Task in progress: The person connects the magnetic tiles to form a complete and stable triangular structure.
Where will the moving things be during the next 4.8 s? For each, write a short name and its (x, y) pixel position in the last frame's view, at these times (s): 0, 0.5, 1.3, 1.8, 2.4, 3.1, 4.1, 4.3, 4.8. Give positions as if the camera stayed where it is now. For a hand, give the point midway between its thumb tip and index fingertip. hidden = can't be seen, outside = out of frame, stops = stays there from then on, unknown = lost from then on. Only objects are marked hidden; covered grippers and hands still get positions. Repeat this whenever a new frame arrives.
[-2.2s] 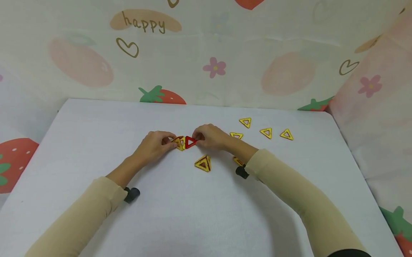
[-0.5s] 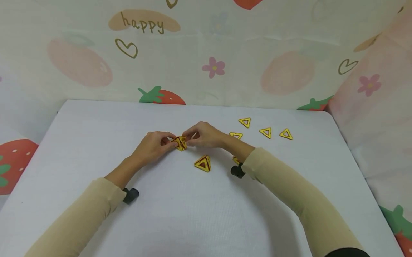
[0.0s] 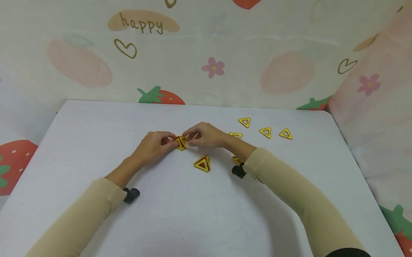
yellow triangular magnetic tile: (266, 132) (266, 132) (266, 132) (266, 132) (265, 133) (257, 138) (246, 139) stops
left hand: (177, 142) (176, 138) (199, 127) (216, 129) (226, 134) stops
right hand: (185, 139) (197, 132) (251, 124) (263, 127) (262, 131) (252, 137) (241, 139) (240, 139) (244, 139)

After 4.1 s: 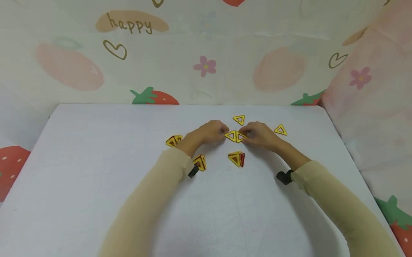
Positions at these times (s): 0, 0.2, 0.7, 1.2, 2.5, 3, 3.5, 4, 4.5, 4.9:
right hand: (236, 137) (235, 137) (239, 137) (241, 137) (235, 133) (232, 132) (231, 134) (233, 133) (239, 120) (237, 120)

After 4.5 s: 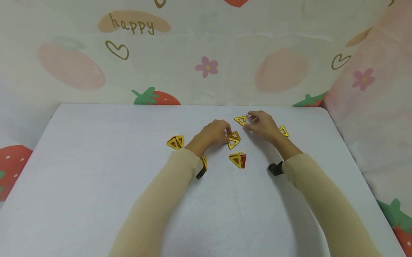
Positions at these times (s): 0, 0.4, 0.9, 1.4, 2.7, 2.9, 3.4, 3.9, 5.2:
yellow triangular magnetic tile: (235, 136) (235, 135) (233, 135) (229, 134) stops
yellow triangular magnetic tile: (241, 120) (240, 120) (243, 126) (246, 137) (237, 140) (237, 139) (237, 139) (236, 137) (232, 137)
right hand: (241, 120) (239, 121) (241, 127) (243, 135) (236, 140) (237, 140) (237, 140) (235, 136) (228, 136)

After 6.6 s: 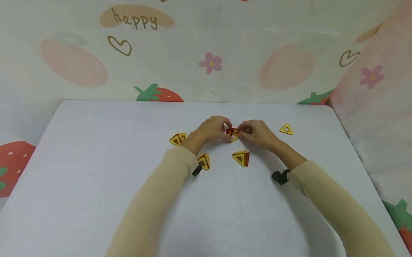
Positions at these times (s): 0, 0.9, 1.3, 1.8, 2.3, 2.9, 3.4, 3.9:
yellow triangular magnetic tile: (286, 129) (286, 129) (286, 129) (286, 129) (284, 130) (274, 132) (262, 133) (252, 135)
right hand: (234, 133) (273, 124) (279, 127) (279, 129) (276, 130) (267, 132) (257, 133) (247, 135)

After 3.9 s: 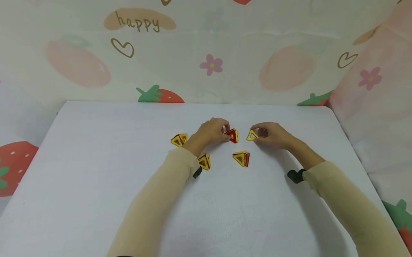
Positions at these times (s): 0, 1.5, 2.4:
yellow triangular magnetic tile: (252, 136) (242, 137) hidden

